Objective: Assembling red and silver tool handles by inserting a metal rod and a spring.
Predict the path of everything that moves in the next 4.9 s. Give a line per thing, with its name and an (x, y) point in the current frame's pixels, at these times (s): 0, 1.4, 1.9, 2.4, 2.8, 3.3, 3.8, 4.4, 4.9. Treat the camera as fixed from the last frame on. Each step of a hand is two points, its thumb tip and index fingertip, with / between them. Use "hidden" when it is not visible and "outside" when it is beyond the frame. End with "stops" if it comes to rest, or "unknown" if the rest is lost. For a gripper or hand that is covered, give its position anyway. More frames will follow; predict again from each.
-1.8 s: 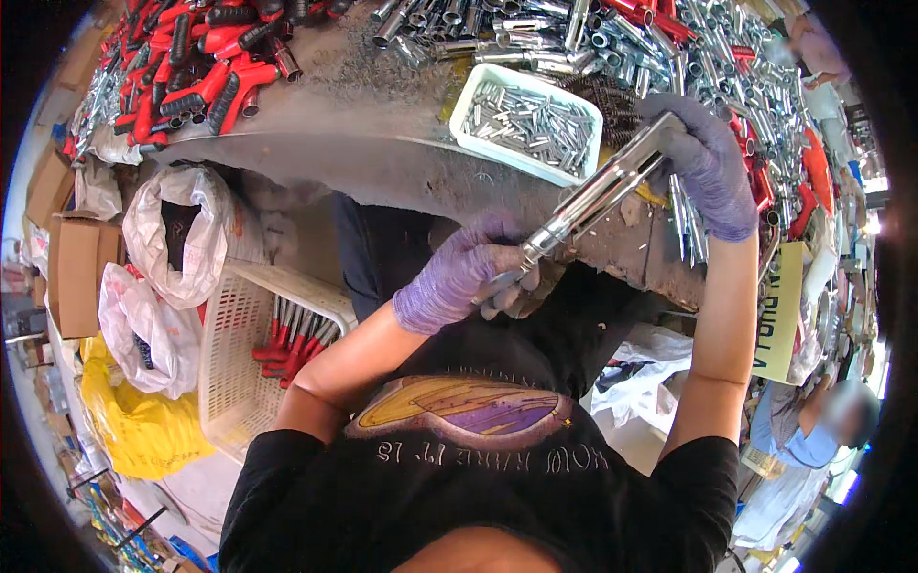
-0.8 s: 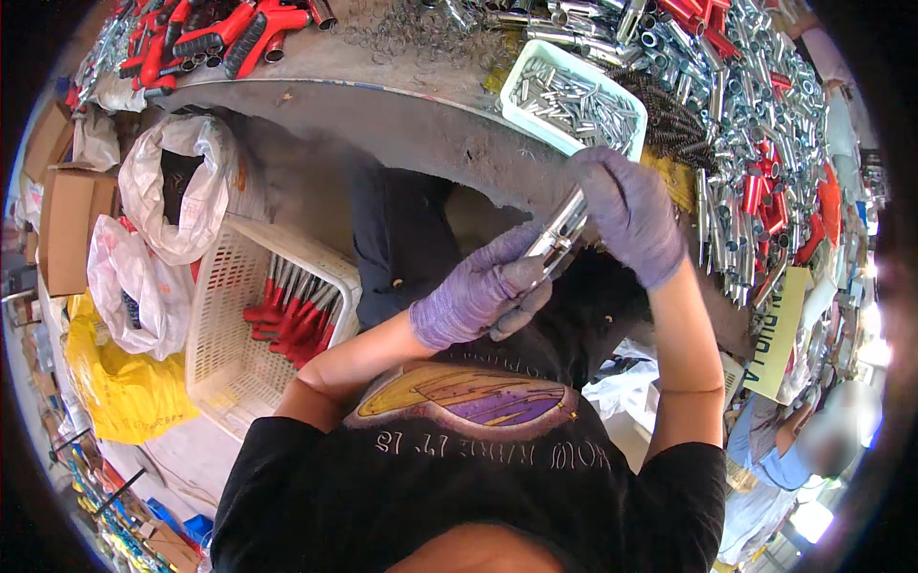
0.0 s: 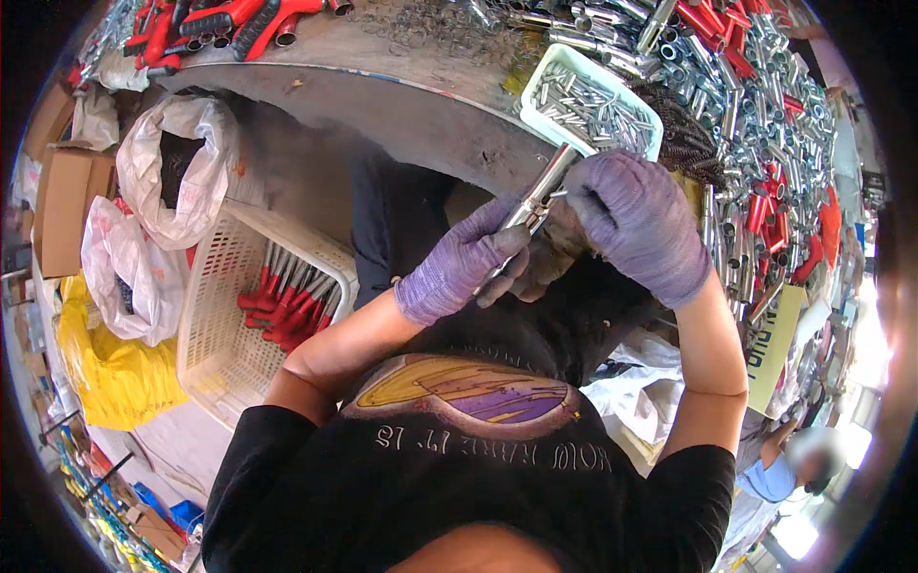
slotted chrome tube: (532, 208) (576, 266) (593, 262) (612, 267) (575, 223) (564, 147) (570, 149) (498, 77) (516, 91)
red sleeve with white lettering: hidden (767, 203) (762, 244) (677, 234) (615, 205) (612, 148) (620, 149) (511, 37) (532, 22)
dark coil spring: hidden hidden hidden hidden hidden (722, 163) (670, 138) hidden hidden
left hand: (522, 235)/(543, 208) (574, 291)/(569, 263) (593, 286)/(586, 260) (611, 281)/(602, 270) (610, 239)/(599, 197) (597, 185)/(608, 122) (605, 191)/(615, 123) (529, 74)/(531, 71) (530, 91)/(539, 64)
right hand: (577, 198)/(579, 176) (767, 208)/(775, 192) (767, 270)/(780, 226) (682, 255)/(682, 196) (688, 199)/(696, 159) (735, 179)/(732, 159) (691, 153)/(683, 131) (446, 181)/(415, 137) (288, 111)/(280, 108)

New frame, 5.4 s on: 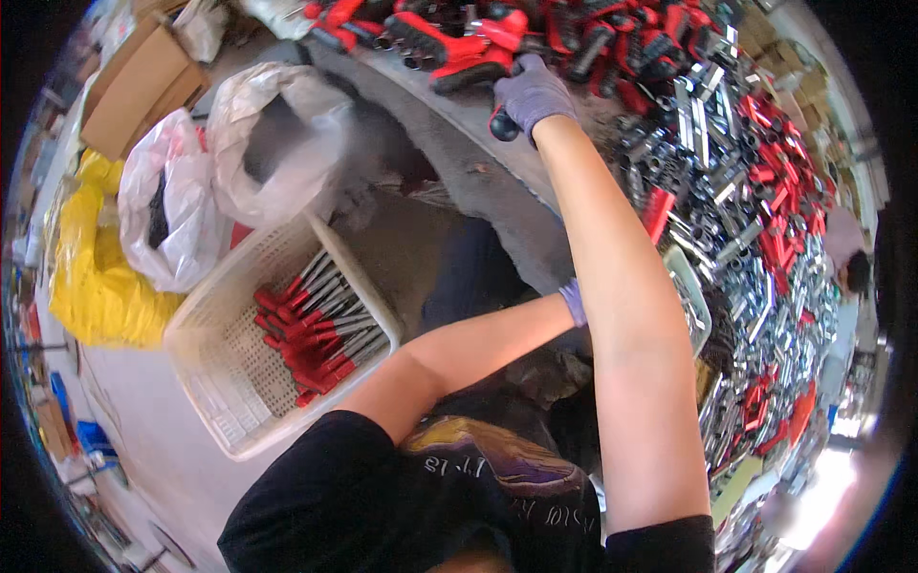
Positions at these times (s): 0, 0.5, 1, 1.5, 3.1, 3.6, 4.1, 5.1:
slotted chrome tube: (650, 299) (655, 316) (647, 361) (651, 369) (633, 365) (623, 364) (626, 358) (670, 282)
red sleeve with white lettering: (657, 215) (692, 315) (672, 381) (675, 384) (655, 382) (642, 389) (641, 386) (643, 347)
red and black pistol-grip handle: (508, 120) (787, 361) (722, 423) (724, 418) (704, 428) (672, 438) (668, 437) (638, 418)
left hand: (616, 272)/(641, 276) (669, 346)/(677, 310) (642, 380)/(666, 355) (649, 385)/(669, 357) (624, 376)/(643, 358) (617, 371)/(642, 356) (619, 368)/(639, 357) (665, 301)/(662, 262)
right hand: (495, 83)/(519, 71) (775, 382)/(797, 340) (714, 433)/(728, 407) (710, 423)/(723, 400) (692, 429)/(701, 407) (671, 446)/(667, 436) (667, 445)/(659, 427) (644, 448)/(660, 407)

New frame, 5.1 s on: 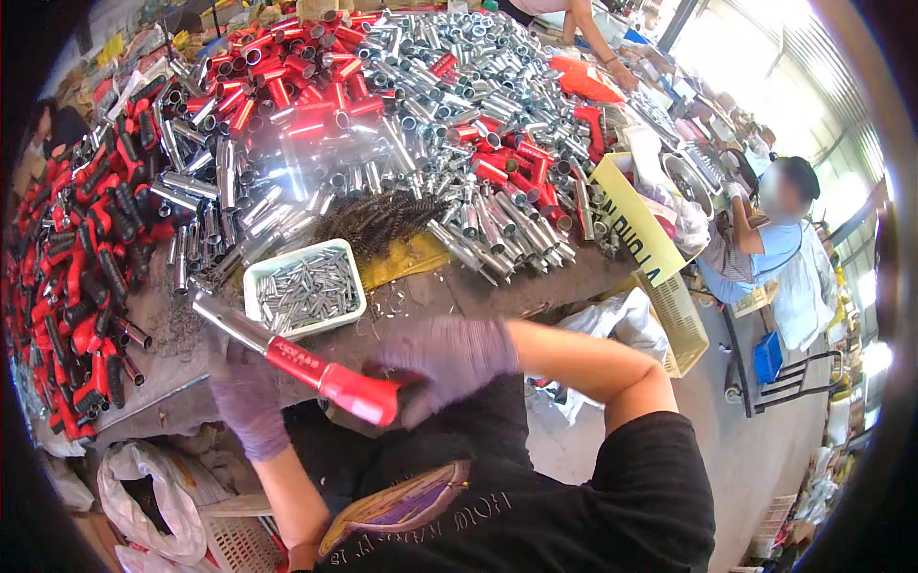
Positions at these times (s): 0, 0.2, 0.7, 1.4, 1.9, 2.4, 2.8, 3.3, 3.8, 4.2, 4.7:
slotted chrome tube: (234, 324) (273, 362) (351, 355) (359, 344) (358, 348) (368, 357) (361, 359) (359, 361) (370, 344) (362, 350) (350, 357)
red sleeve with white lettering: (297, 362) (314, 396) hidden hidden hidden hidden hidden hidden hidden hidden hidden
red and black pistol-grip handle: (364, 395) (340, 403) (360, 425) (358, 427) (361, 424) (356, 422) (354, 420) (354, 423) (356, 423) (354, 421) (365, 424)
small steel tip fitting: hidden hidden hidden (407, 257) (400, 260) (363, 322) (361, 322) (357, 325) (374, 307) (377, 319) (353, 332)
left hand: (239, 342)/(220, 323) (297, 358)/(257, 335) (372, 365)/(357, 341) (377, 353)/(364, 333) (377, 359)/(364, 341) (386, 369)/(373, 342) (385, 370)/(373, 342) (384, 372)/(376, 345) (389, 362)/(375, 332) (384, 365)/(365, 336) (370, 366)/(362, 354)
right hand: (404, 400)/(377, 356) (451, 215)/(462, 202) (473, 191)/(483, 185) (424, 259)/(407, 247) (404, 264)/(405, 244) (365, 333)/(358, 322) (355, 334)/(362, 317) (349, 341)/(358, 323) (356, 329)/(363, 314) (403, 176)/(400, 162) (474, 116)/(477, 105)

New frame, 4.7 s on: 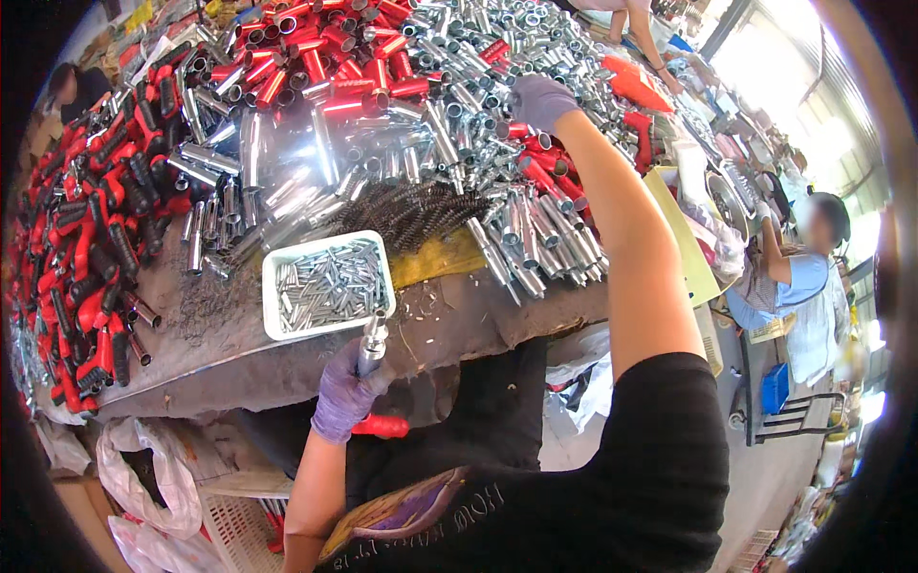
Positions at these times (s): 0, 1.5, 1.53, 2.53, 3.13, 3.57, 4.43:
slotted chrome tube: (370, 355) (374, 356) (373, 356) (392, 343) (401, 348) (398, 353) (428, 427)
red and black pistol-grip handle: (380, 427) (382, 417) (380, 417) (370, 424) (367, 431) (365, 430) (478, 437)
small steel tip fitting: (376, 329) (382, 329) (381, 329) (414, 307) hidden hidden hidden
chrome nozzle cap: hidden (509, 109) (503, 109) (426, 281) (416, 324) (406, 336) (407, 422)
chrome nozzle cap: (514, 100) (430, 232) stops
left hand: (392, 368)/(382, 352) (395, 369)/(385, 348) (393, 369)/(384, 347) (414, 364)/(400, 331) (417, 371)/(411, 341) (418, 372)/(410, 347) (424, 412)/(432, 411)
right hand: (520, 107)/(524, 96) (508, 108)/(505, 104) (505, 108)/(501, 103) (436, 293)/(408, 270) (425, 313)/(405, 289) (403, 352)/(382, 319) (478, 461)/(446, 434)

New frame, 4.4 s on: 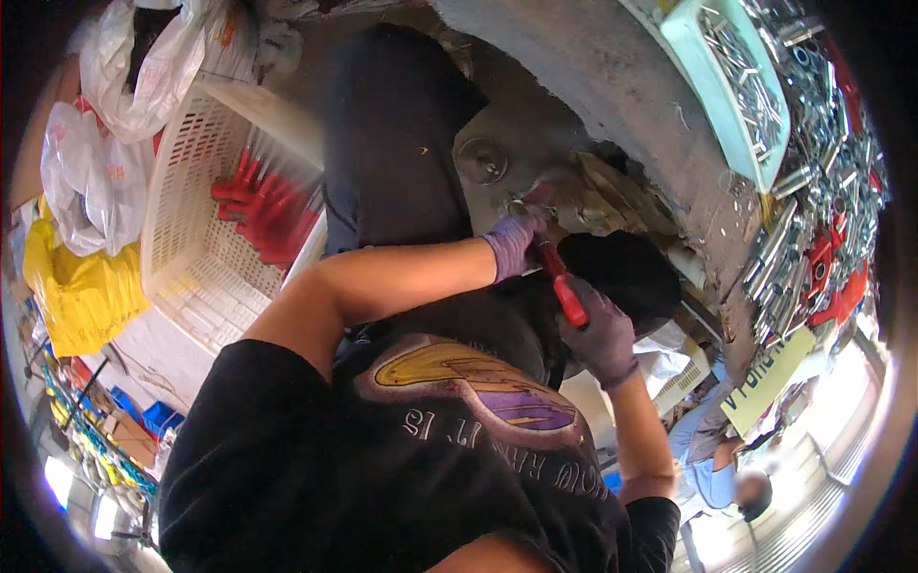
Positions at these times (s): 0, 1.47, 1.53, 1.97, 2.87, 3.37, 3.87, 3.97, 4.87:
slotted chrome tube: (539, 241) hidden hidden hidden (535, 185) (218, 192) (305, 198) (289, 190) hidden
red sleeve with white lettering: (552, 262) hidden hidden hidden (574, 256) (366, 225) (296, 218) hidden hidden
red and black pistol-grip handle: (571, 304) hidden hidden hidden (586, 350) (269, 266) (290, 242) (282, 230) hidden
chrome nozzle cap: (526, 212) hidden hidden hidden (495, 124) (199, 152) (312, 170) (298, 167) hidden
stepped steel rod: (785, 243) (785, 243) (785, 243) (785, 243) (785, 243) (785, 243) (785, 243) (785, 224) (700, 47)
left hand: (540, 217)/(545, 225) (568, 288)/(586, 266) (559, 270)/(574, 255) (553, 262)/(571, 250) (484, 76)/(508, 91) (247, 198)/(250, 180) (300, 229)/(299, 219) (305, 214)/(303, 200) (719, 88)/(692, 53)
right hand: (556, 329)/(566, 277) (526, 231)/(541, 204) (523, 218)/(537, 193) (523, 217)/(537, 197) (624, 293)/(593, 292) (485, 290)/(483, 250) (770, 239)/(774, 227) (770, 234)/(782, 234) unknown

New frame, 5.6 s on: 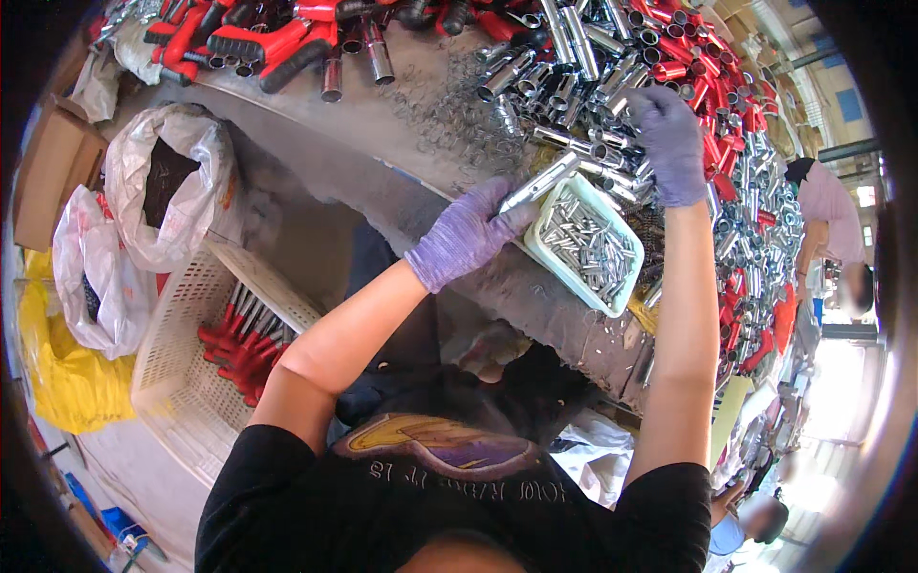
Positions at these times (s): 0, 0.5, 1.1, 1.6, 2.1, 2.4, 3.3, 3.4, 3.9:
stepped steel rod: (534, 186) (539, 190) (536, 221) (557, 312) (539, 392) (563, 375) (525, 341) (529, 340) (547, 357)
slotted chrome tube: (625, 90) (629, 88) (667, 163) (664, 246) (584, 349) (567, 360) (532, 323) (535, 323) (550, 342)
small steel pin: hidden hidden hidden hidden hidden hidden hidden (592, 284) (560, 349)
left hand: (537, 212)/(530, 190) (528, 218)/(519, 183) (527, 234)/(527, 216) (538, 302)/(530, 301) (531, 324)/(576, 342) (561, 366)/(573, 348) (523, 345)/(526, 345) (523, 345)/(527, 345) (547, 362)/(550, 352)
right hand: (631, 99)/(632, 102) (614, 92)/(628, 103) (686, 142)/(669, 131) (700, 229)/(704, 198) (645, 274)/(636, 267) (597, 299)/(594, 293) (601, 242)/(593, 227) (594, 275)/(589, 258) (573, 343)/(579, 325)

